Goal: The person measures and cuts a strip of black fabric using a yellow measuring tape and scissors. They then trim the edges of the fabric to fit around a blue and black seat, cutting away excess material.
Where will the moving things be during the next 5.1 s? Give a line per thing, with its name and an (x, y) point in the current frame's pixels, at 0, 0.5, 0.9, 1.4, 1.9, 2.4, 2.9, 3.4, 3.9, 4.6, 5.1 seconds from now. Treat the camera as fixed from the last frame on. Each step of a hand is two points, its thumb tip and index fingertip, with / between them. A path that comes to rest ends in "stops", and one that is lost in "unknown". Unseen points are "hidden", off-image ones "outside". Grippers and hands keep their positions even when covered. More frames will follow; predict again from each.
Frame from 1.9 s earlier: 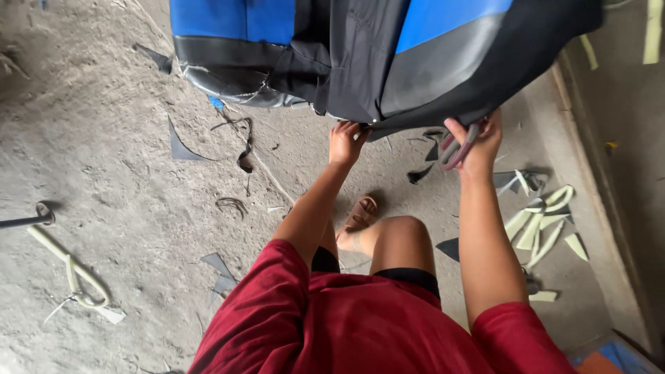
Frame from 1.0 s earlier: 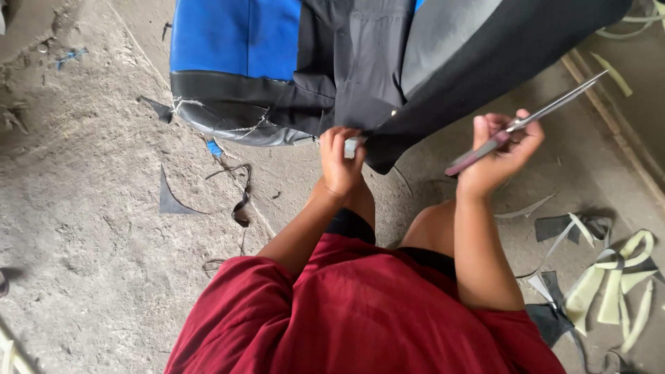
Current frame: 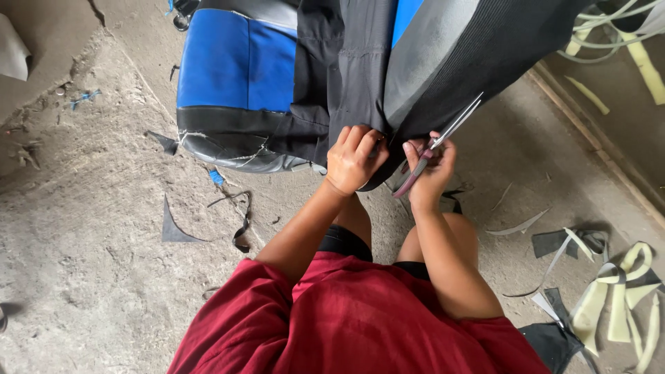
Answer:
scissors with maroon and grey handles: (434, 145) (427, 146) (427, 147) (425, 147) (412, 154) (385, 169) (392, 166) (398, 168) (449, 187) (438, 160) (431, 161)
black ribbed fabric: (494, 57) (492, 60) (498, 57) (496, 68) (490, 78) (490, 78) (490, 78) (490, 78) (492, 76) (476, 87) (468, 92)
smooth black cloth: (348, 73) (346, 72) (345, 79) (347, 83) (318, 88) stops
left hand: (385, 139)/(379, 136) (355, 135)/(356, 132) (359, 137)/(357, 128) (373, 139)/(370, 137) (332, 168)/(329, 169) (369, 171)/(367, 177) (370, 165)/(372, 168) (370, 161)/(372, 159) (383, 163)/(356, 166) (340, 163)/(334, 163) (340, 167)/(331, 163)
right hand: (406, 144)/(434, 134) (399, 143)/(429, 135) (399, 138)/(429, 133) (394, 138)/(425, 133) (381, 152)/(409, 142) (365, 179)/(381, 157) (373, 173)/(382, 156) (380, 168)/(396, 154) (417, 184)/(441, 170) (410, 158)/(434, 148) (405, 153)/(428, 146)

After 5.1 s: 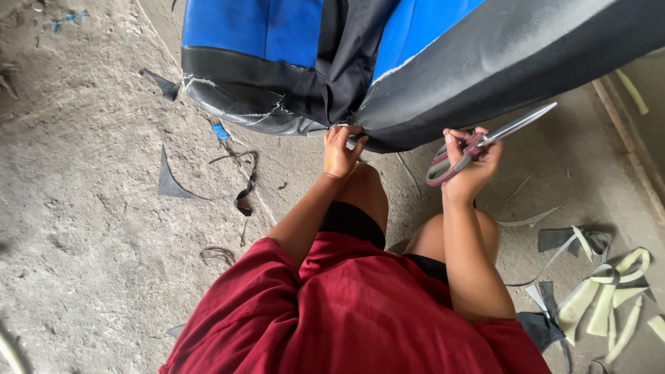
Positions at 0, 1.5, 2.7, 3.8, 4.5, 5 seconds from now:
scissors with maroon and grey handles: (478, 145) (475, 138) (529, 141) (510, 134) (487, 130) (510, 138)
black ribbed fabric: (540, 71) (539, 58) (577, 55) (574, 46) (567, 5) (600, 30)
left hand: (366, 137)/(358, 132) (353, 120)/(348, 121) (424, 114)/(430, 110) (423, 116)/(418, 103) (431, 116)/(419, 107) (423, 117)/(409, 113)
right hand: (449, 133)/(479, 129) (443, 131)/(473, 121) (484, 124)/(528, 121) (470, 127)/(501, 118) (470, 119)/(498, 115) (481, 124)/(515, 122)

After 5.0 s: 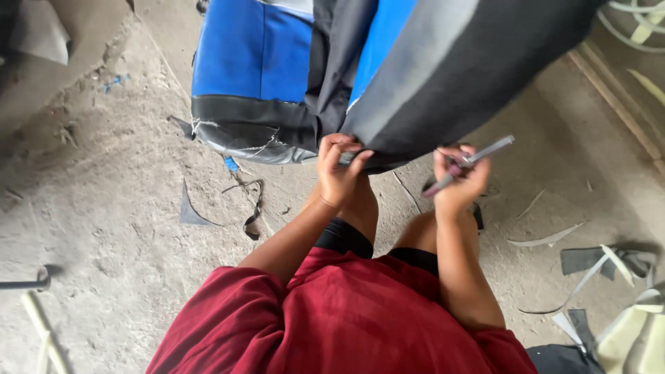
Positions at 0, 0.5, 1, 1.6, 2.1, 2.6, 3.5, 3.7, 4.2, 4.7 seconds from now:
scissors with maroon and grey handles: (464, 163) (487, 172) (432, 175) (417, 162) (412, 160) (404, 161) (396, 158) (396, 161) (401, 154) (416, 139)
black ribbed fabric: (494, 68) (470, 87) (456, 92) (464, 84) (480, 78) (486, 78) (482, 78) (481, 76) (489, 80) (476, 79)
small gold thumbtack: hidden hidden (391, 159) (388, 147) (386, 148) (384, 142) (376, 139) (376, 139) (381, 135) hidden
left hand: (371, 151)/(357, 148) (361, 152)/(350, 141) (368, 158)/(366, 153) (363, 151)/(361, 145) (368, 147)/(366, 143) (367, 144)/(365, 141) (368, 142)/(368, 140) (366, 143)/(363, 137) (365, 133)/(363, 129) (368, 123)/(370, 123)
right hand: (438, 151)/(465, 148) (458, 158)/(484, 162) (392, 164)/(426, 158) (390, 154)/(415, 146) (389, 151)/(413, 143) (385, 144)/(408, 138) (377, 143)/(400, 137) (378, 143)/(402, 140) (383, 138)/(410, 135) (393, 127)/(419, 127)

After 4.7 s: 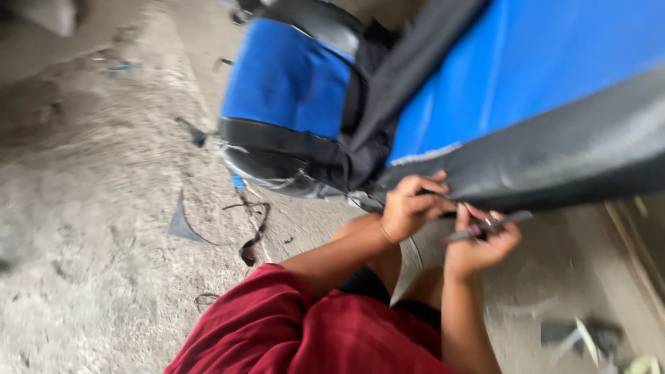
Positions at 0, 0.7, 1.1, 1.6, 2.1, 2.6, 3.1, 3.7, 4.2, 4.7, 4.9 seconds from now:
scissors with maroon and grey handles: (486, 226) (526, 229) (524, 229) (521, 225) (538, 268) (547, 256) (475, 256) (627, 293) (562, 214) (520, 218) (519, 213)
black ribbed fabric: (572, 195) (509, 205) (521, 202) (523, 198) (542, 186) (542, 187) (537, 209) (567, 199) (565, 163) (551, 144) (566, 142)
left hand: (449, 206)/(449, 205) (423, 229)/(406, 209) (392, 221)/(381, 207) (380, 203)/(376, 198) (381, 202)/(374, 194) (378, 203)/(374, 193) (371, 200)/(371, 194) (405, 214)/(390, 199) (394, 207)/(389, 201) (400, 216)/(388, 202) (402, 218)/(394, 207)
right hand: (461, 207)/(493, 217) (477, 204)/(534, 223) (473, 212)/(527, 223) (470, 213)/(523, 221) (507, 256)/(534, 258) (523, 246)/(537, 246) (474, 263)/(474, 240) (605, 277)/(630, 281) (524, 216)/(556, 204) (485, 212)/(534, 201) (483, 207)/(533, 197)

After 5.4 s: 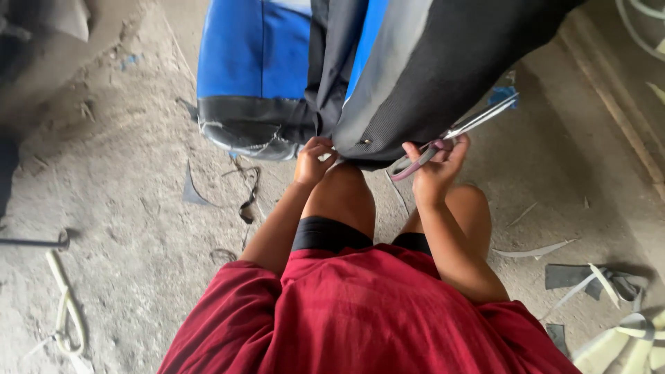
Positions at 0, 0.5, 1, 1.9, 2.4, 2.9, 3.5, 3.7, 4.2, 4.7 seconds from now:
scissors with maroon and grey handles: (445, 138) (455, 141) (429, 185) (466, 158) (437, 174) (443, 202) (452, 154) (459, 155) (446, 154) (452, 152)
black ribbed fabric: (468, 62) (415, 61) (423, 24) (435, 23) (436, 10) (436, 16) (426, 22) (431, 26) (429, 31) (452, 29)
left hand: (337, 154)/(336, 152) (331, 147)/(330, 140) (446, 164)/(458, 138) (460, 139)/(487, 117) (424, 132)/(449, 108) (456, 139)/(447, 120) (460, 125)/(490, 99) (463, 126)/(491, 101) (460, 127)/(494, 99) (472, 140)/(499, 116)
right hand: (406, 143)/(456, 129) (416, 144)/(457, 129) (404, 170)/(441, 162) (439, 172)/(458, 135) (407, 183)/(437, 154) (415, 196)/(440, 165) (430, 167)/(451, 128) (432, 171)/(454, 131) (422, 163)/(447, 138) (429, 159)/(459, 130)

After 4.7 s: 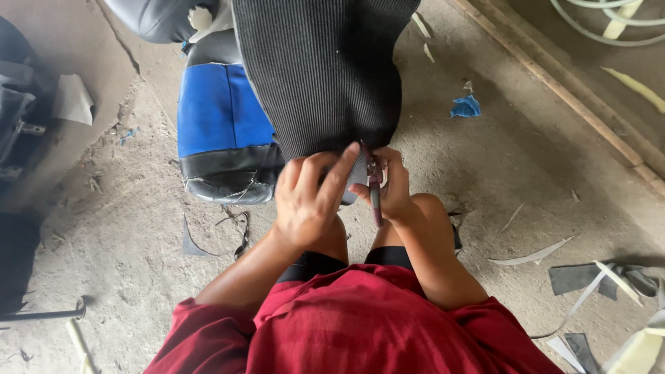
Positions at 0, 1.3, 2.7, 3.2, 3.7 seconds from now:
scissors with maroon and grey handles: (373, 177) (372, 146) (382, 99) (375, 65) (380, 83)
black ribbed fabric: (322, 78) (303, 12) outside outside outside
left hand: (344, 170)/(356, 146) (308, 106)/(326, 78) (263, 29)/outside outside outside
right hand: (352, 186)/(377, 155) (344, 162)/(366, 142) (347, 130)/(371, 92) (327, 102)/(392, 58) (334, 119)/(395, 60)

